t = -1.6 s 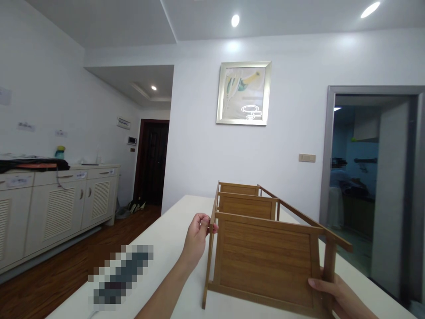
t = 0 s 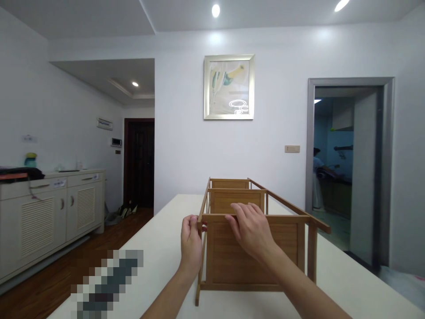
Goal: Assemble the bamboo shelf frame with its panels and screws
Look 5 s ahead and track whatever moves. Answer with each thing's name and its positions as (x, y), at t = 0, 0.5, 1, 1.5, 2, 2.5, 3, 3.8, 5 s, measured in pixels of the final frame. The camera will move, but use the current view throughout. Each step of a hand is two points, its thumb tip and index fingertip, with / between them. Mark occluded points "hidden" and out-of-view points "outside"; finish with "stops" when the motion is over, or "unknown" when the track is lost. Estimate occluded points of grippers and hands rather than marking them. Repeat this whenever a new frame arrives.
right hand: (230, 217)/(231, 212) (216, 215)/(226, 224) (216, 218)/(225, 227) (218, 220)/(224, 228) stops

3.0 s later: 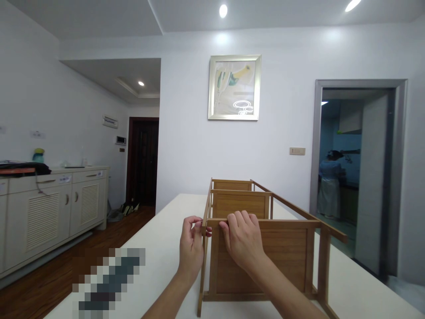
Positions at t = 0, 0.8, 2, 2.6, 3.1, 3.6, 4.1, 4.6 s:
bamboo shelf frame with panels: (254, 239) (254, 239) (254, 238) (254, 238) (255, 240) (256, 240) (257, 242) (261, 245)
right hand: (223, 220)/(229, 229) (224, 220)/(229, 228) (225, 220)/(229, 229) (225, 220)/(229, 228) (226, 221)/(229, 228) (238, 233)/(238, 216) (279, 244)/(284, 228) (330, 238)/(345, 233)

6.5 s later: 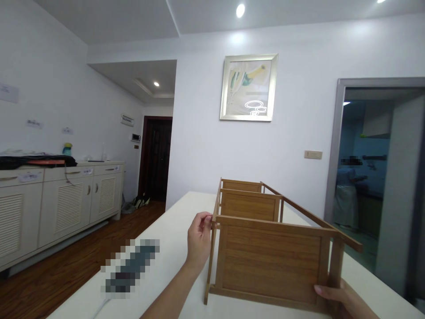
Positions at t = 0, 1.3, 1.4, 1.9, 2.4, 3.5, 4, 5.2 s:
bamboo shelf frame with panels: (265, 242) (263, 233) (263, 234) stops
left hand: (211, 215)/(214, 217) (216, 209)/(214, 208) stops
right hand: (316, 283)/(305, 270) (308, 268)/(308, 265) (308, 268)/(306, 265) (313, 275)/(305, 266) (313, 274)/(304, 266) (313, 271)/(305, 263) (312, 264)/(307, 257) (313, 265)/(306, 256)

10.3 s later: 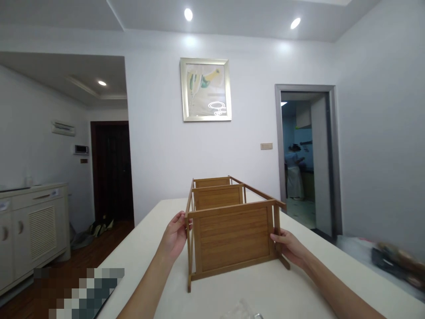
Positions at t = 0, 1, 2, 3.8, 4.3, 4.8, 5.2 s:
bamboo shelf frame with panels: (230, 224) (223, 226) (227, 228) (215, 230) (213, 238) (214, 239) (213, 241)
small metal screw: hidden outside outside hidden hidden hidden (282, 220)
left hand: (186, 215)/(184, 213) (160, 205)/(168, 209) (272, 215)/(266, 204) (259, 214)/(257, 206) (262, 218)/(259, 220) (269, 220)/(277, 212) (272, 221)/(276, 217)
right hand: (271, 235)/(268, 231) (271, 240)/(266, 232) outside (285, 303)/(267, 290) unknown

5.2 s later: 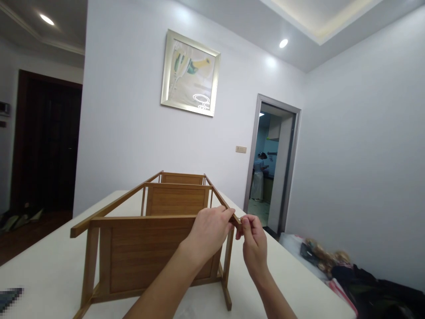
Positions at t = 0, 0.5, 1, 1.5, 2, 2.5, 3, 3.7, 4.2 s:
bamboo shelf frame with panels: (164, 242) (162, 242) (164, 241) (171, 238) (173, 238) (177, 236) (174, 235) stops

